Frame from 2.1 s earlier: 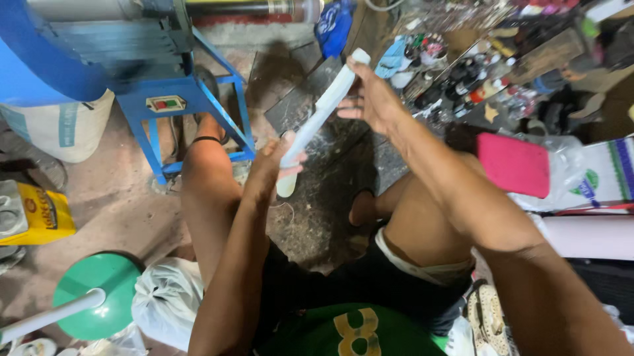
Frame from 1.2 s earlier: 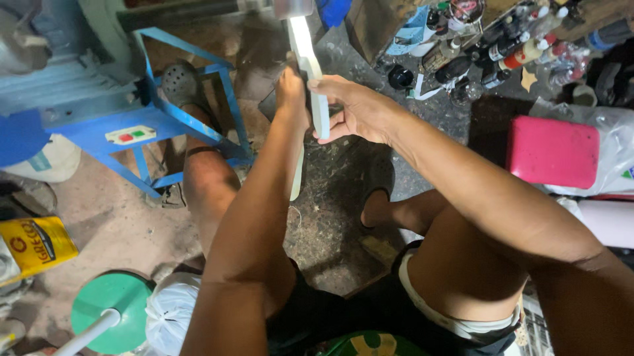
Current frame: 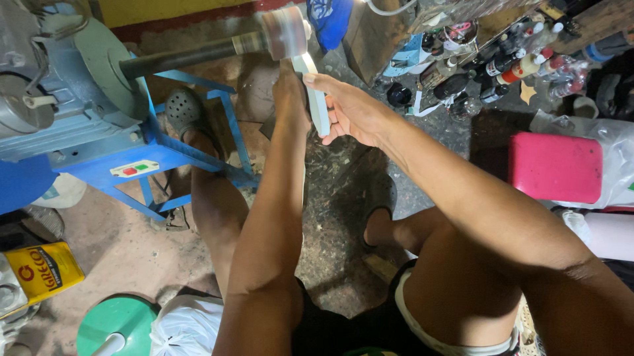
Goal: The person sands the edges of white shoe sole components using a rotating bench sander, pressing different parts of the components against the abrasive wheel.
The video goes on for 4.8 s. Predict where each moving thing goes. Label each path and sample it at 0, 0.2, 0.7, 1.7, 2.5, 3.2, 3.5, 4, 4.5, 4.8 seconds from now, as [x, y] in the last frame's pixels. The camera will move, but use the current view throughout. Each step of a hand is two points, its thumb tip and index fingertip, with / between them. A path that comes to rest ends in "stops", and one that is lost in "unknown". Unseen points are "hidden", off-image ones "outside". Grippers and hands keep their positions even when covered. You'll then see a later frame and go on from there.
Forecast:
white shoe sole: [310, 72] [309, 72] [308, 74] [308, 73] [308, 79] [306, 81] [306, 74] [308, 72] [310, 80] [310, 86]
right hand: [310, 77]/[303, 94] [310, 75]/[298, 87] [312, 80]/[304, 97] [310, 75]/[300, 87] [311, 88]/[301, 95] [308, 93]/[302, 101] [307, 81]/[302, 93] [309, 79]/[300, 90] [312, 90]/[302, 94] [312, 97]/[303, 101]

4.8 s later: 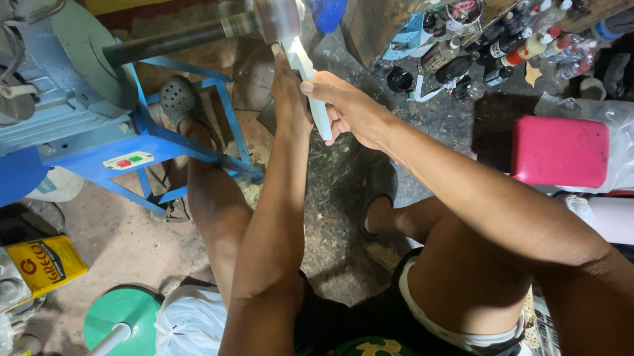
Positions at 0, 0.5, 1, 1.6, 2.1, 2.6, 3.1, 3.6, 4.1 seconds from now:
white shoe sole: [306, 71] [307, 85] [303, 66] [301, 56] [305, 61] [306, 67] [304, 74] [302, 60] [304, 70]
left hand: [271, 49]/[301, 53] [274, 64]/[306, 71] [273, 48]/[303, 56] [272, 35]/[297, 39] [273, 42]/[296, 42] [271, 46]/[299, 48] [267, 56]/[298, 53] [269, 39]/[294, 40] [272, 52]/[293, 48]
right hand: [307, 84]/[298, 88] [312, 108]/[303, 94] [306, 69]/[298, 81] [301, 44]/[293, 69] [307, 56]/[296, 69] [307, 64]/[299, 81] [311, 73]/[299, 84] [305, 49]/[293, 67] [311, 69]/[299, 80]

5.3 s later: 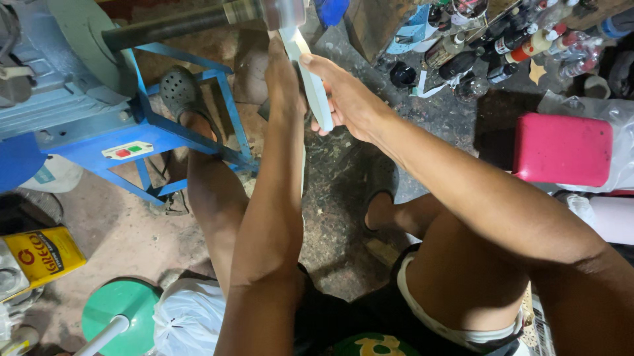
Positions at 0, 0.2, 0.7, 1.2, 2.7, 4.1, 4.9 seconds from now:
white shoe sole: [305, 63] [305, 67] [308, 81] [303, 61] [309, 78] [308, 62] [312, 69]
left hand: [271, 39]/[296, 39] [268, 41]/[298, 43] [272, 52]/[301, 53] [269, 37]/[296, 39] [274, 51]/[303, 51] [268, 20]/[297, 30] [275, 26]/[299, 27]
right hand: [310, 58]/[296, 70] [309, 63]/[299, 81] [313, 86]/[302, 86] [306, 58]/[299, 72] [314, 87]/[303, 88] [307, 45]/[309, 81] [311, 55]/[307, 80]

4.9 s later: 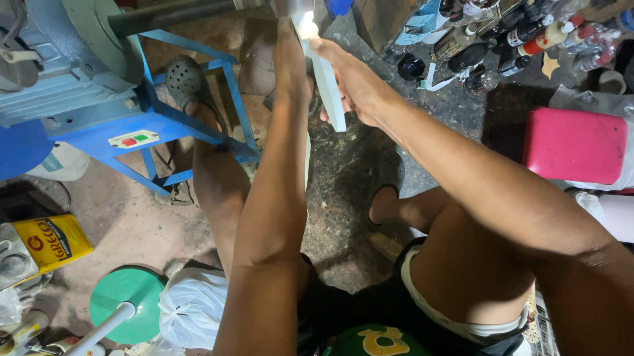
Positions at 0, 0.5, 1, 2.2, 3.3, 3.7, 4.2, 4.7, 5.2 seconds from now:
white shoe sole: [318, 59] [319, 72] [321, 86] [323, 89] [321, 65] [323, 76] [325, 92] [331, 105] [326, 82]
left hand: [281, 15]/[305, 16] [280, 31]/[307, 30] [281, 40]/[304, 36] [278, 42]/[298, 24] [283, 26]/[287, 16] [286, 35]/[289, 16] [291, 52]/[292, 26] [322, 69]/[310, 38] [289, 51]/[304, 32]
right hand: [317, 44]/[312, 70] [319, 62]/[314, 81] [323, 83]/[309, 79] [328, 91]/[318, 90] [318, 51]/[309, 67] [325, 66]/[317, 80] [329, 94]/[318, 91] [336, 135]/[338, 91] [330, 75]/[321, 98]

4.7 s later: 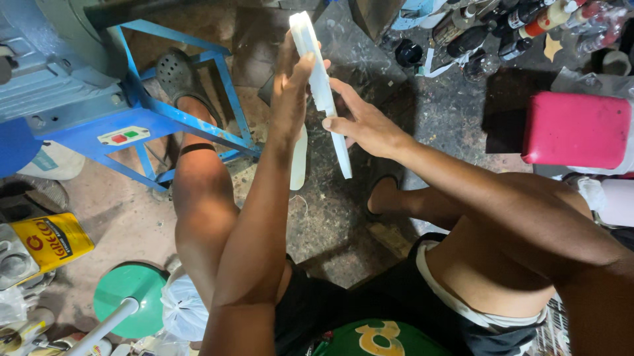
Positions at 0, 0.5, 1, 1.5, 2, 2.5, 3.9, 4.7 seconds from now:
white shoe sole: [322, 95] [316, 71] [306, 41] [308, 48] [310, 59] [312, 67] [320, 82] [314, 48]
left hand: [310, 57]/[298, 26] [277, 40]/[293, 21] [267, 6]/[300, 18] [270, 13]/[304, 24] [274, 26]/[281, 12] [278, 35]/[279, 11] [307, 50]/[300, 23] [280, 18]/[292, 8]
right hand: [327, 125]/[329, 80] [318, 64]/[311, 87] [297, 17]/[296, 47] [302, 28]/[293, 43] [307, 43]/[302, 68] [310, 55]/[302, 73] [330, 64]/[316, 78] [306, 12]/[295, 24]

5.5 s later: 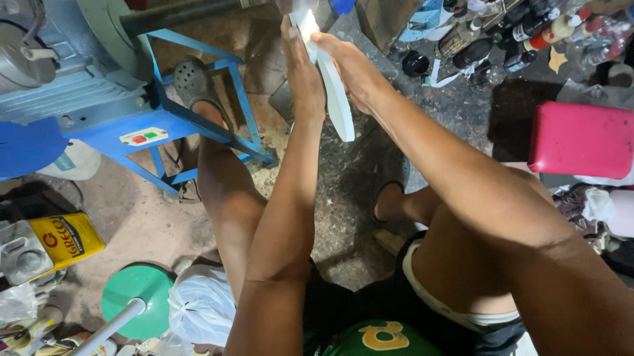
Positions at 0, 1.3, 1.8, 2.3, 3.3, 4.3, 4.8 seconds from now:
white shoe sole: [324, 65] [326, 97] [328, 86] [331, 87] [329, 86] [330, 86] [332, 79]
left hand: [293, 36]/[287, 16] [322, 68]/[303, 39] [316, 49]/[308, 30] [324, 59]/[305, 32] [318, 52]/[300, 28] [315, 50]/[304, 28] [313, 46]/[301, 24]
right hand: [319, 39]/[303, 48] [335, 59]/[330, 65] [307, 34]/[310, 48] [312, 41]/[305, 35] [309, 35]/[301, 33] [310, 34]/[306, 45] [307, 22]/[303, 32]

